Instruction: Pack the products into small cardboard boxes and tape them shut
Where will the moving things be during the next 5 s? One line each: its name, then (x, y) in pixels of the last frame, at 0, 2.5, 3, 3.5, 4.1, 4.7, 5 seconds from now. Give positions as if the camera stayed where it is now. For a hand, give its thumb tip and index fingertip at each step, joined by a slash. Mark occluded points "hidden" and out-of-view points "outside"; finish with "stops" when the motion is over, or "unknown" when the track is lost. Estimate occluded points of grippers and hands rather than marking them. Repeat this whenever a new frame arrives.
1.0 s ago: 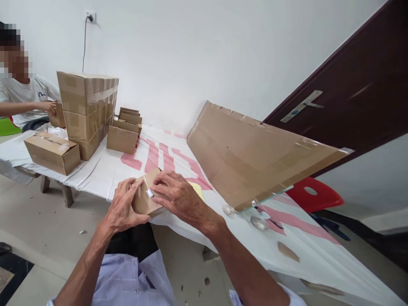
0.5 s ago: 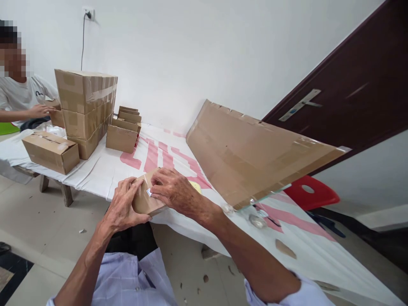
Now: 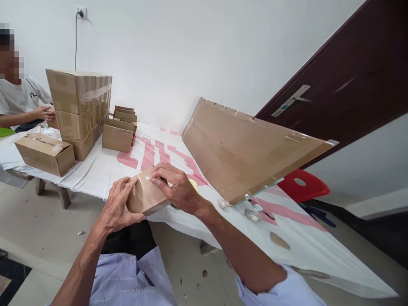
small cardboard box: (147, 193) hidden hidden hidden (131, 190) (128, 197) (129, 198)
small white sticker: (148, 178) hidden (184, 177) (188, 186) stops
right hand: (152, 177)/(152, 184) (186, 176)/(184, 179) (185, 179)/(183, 174) (191, 196)/(191, 189) (157, 191)/(156, 184) (154, 206)/(155, 194) (153, 206)/(156, 193)

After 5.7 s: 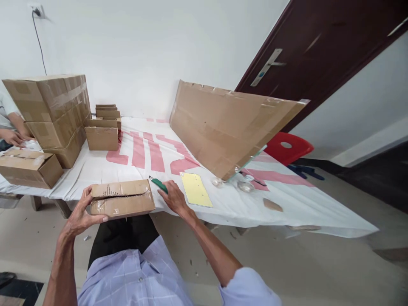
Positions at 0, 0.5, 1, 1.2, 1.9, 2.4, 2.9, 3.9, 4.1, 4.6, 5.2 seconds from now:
small cardboard box: (121, 199) (122, 198) (122, 199) (122, 198) (125, 198) (126, 195) (124, 195) (125, 198) (129, 199) (128, 196) (132, 197)
green utility knife: (159, 184) (165, 177) (161, 185) (157, 187) (166, 183) (162, 188) (173, 194) stops
left hand: (108, 216)/(105, 195) (109, 215)/(106, 192) (109, 212)/(107, 190) (110, 212)/(108, 191) (111, 212)/(109, 190) (111, 213)/(104, 179) (109, 212)/(103, 177) (112, 217)/(105, 180) (112, 217)/(105, 180) (101, 219)/(100, 179) (114, 217)/(100, 179)
right hand: (159, 189)/(158, 187) (169, 181)/(165, 180) (159, 186)/(164, 187) (157, 188)/(166, 187) (166, 184)/(175, 184) (165, 188)/(163, 188) (134, 204)/(139, 198) (140, 203)/(140, 205) (148, 192)/(152, 193) (149, 196)/(150, 191) (146, 201)/(143, 195)

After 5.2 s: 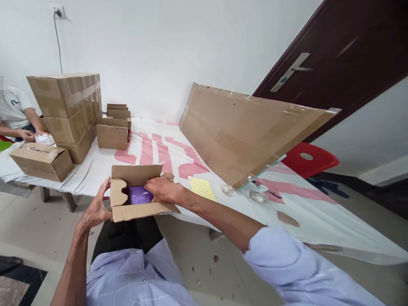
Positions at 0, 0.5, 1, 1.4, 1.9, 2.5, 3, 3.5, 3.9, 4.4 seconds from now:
small cardboard box: (139, 195) (139, 195) (138, 194) (136, 195) (118, 169) (132, 156) stops
purple tissue pack: (140, 196) (138, 196) (138, 196) (147, 182) (169, 155) hidden (169, 195) (161, 190) stops
left hand: (121, 213)/(110, 175) (121, 213)/(111, 174) (120, 211)/(110, 174) (120, 207)/(109, 171) (112, 182)/(99, 156) (133, 192)/(129, 180) (129, 182)/(133, 176) (127, 181)/(130, 181) stops
right hand: (153, 200)/(150, 195) (151, 200)/(149, 195) (144, 191)/(147, 194) (149, 168)/(148, 174) (163, 145)/(162, 150) (177, 177)/(148, 173) (163, 184)/(151, 178) (162, 183)/(148, 176) (160, 182)/(148, 173) (160, 182)/(147, 173)

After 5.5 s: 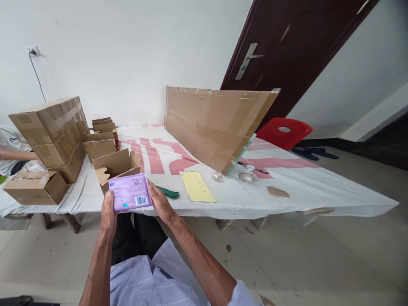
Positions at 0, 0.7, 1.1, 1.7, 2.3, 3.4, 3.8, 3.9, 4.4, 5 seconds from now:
small cardboard box: (117, 167) (117, 167) (117, 167) (117, 167) (121, 178) (129, 170) (130, 173) (129, 170) (103, 159) (102, 154)
green utility knife: (168, 193) (168, 193) (168, 193) (168, 193) (168, 193) (168, 193) (168, 193) (168, 193) (168, 193) (160, 187)
purple tissue pack: (130, 193) (131, 192) (135, 196) (150, 179) (152, 157) (103, 142) (107, 141) (109, 141) (109, 141) hidden
left hand: (111, 191)/(118, 189) (110, 191)/(118, 188) (114, 196)/(118, 188) (108, 191)/(100, 176) (106, 193)/(104, 183) (98, 164)/(92, 160) unknown
right hand: (148, 185)/(138, 176) (145, 191)/(136, 175) (143, 207)/(137, 190) (156, 189)/(155, 176) (158, 167)/(159, 159) (147, 167)/(145, 165) (151, 170)/(148, 168) (151, 170)/(147, 168) (120, 159)/(118, 155) (160, 190)/(159, 186)

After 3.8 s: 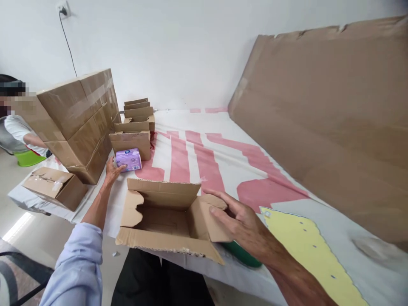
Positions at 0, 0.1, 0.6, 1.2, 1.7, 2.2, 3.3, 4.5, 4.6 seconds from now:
small cardboard box: (168, 218) (169, 215) (124, 180) (126, 157) (131, 141) hidden (121, 150) stops
green utility knife: (242, 254) (242, 254) (242, 254) (214, 229) (214, 227) (212, 225) (197, 204) (204, 208) (204, 208)
right hand: (208, 205)/(199, 192) (207, 204)/(197, 193) (152, 167)/(149, 159) (213, 231)/(211, 220) (218, 232)/(214, 223) (217, 230)/(214, 224) (204, 218)/(205, 215) (245, 243)/(242, 234) (246, 244)/(242, 234)

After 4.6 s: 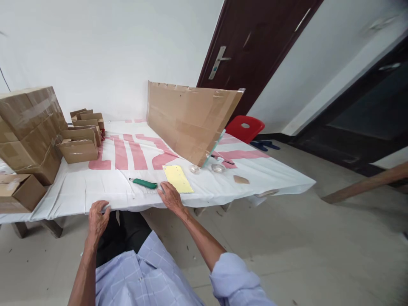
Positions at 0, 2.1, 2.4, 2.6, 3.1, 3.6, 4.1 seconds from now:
small cardboard box: (19, 193) hidden hidden (22, 199) (86, 198) (101, 197) (112, 200)
right hand: (159, 189)/(158, 186) (143, 192)/(143, 186) (143, 192)/(142, 186) (143, 192)/(142, 186) (142, 191)/(142, 185) (143, 190)/(141, 185) (133, 182)/(130, 181)

